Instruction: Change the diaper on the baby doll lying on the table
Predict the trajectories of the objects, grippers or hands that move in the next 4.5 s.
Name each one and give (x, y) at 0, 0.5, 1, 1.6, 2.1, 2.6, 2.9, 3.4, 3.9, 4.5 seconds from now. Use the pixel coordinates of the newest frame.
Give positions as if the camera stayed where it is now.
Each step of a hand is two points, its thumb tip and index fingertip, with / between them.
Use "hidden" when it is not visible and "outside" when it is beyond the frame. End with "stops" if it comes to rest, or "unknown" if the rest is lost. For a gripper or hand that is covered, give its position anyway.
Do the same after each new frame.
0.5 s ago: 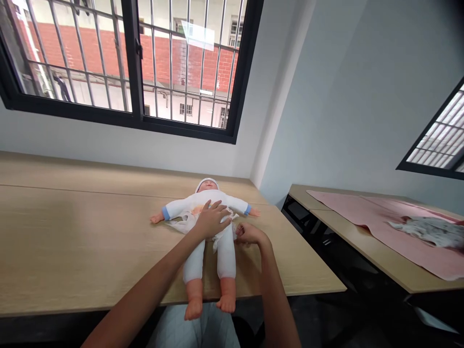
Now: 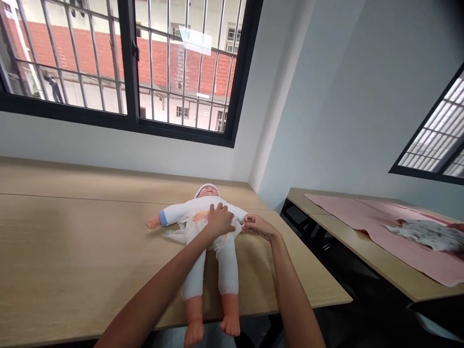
left hand: (236, 226)/(230, 224) (241, 229)/(230, 223) (238, 231)/(231, 223) (235, 227)/(230, 223) (234, 225)/(230, 223) (241, 228)/(231, 224) (236, 227)/(230, 223) (233, 222)/(229, 221) (240, 220)/(237, 220) (246, 238)/(236, 235)
right hand: (243, 226)/(248, 222) (244, 227)/(249, 224) (243, 227)/(247, 222) (242, 227)/(243, 223) (240, 231)/(238, 223) (242, 224)/(240, 219) (241, 227)/(239, 219) (243, 226)/(243, 220) (242, 221)/(245, 215) (235, 218)/(240, 213)

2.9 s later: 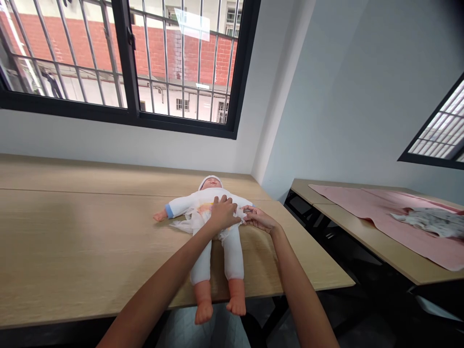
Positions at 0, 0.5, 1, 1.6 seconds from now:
left hand: (239, 218)/(234, 214) (236, 213)/(233, 212) (243, 211)/(241, 211) (250, 228)/(239, 225)
right hand: (245, 218)/(243, 210) (246, 217)/(246, 211) (245, 211)/(248, 206) (238, 209)/(243, 205)

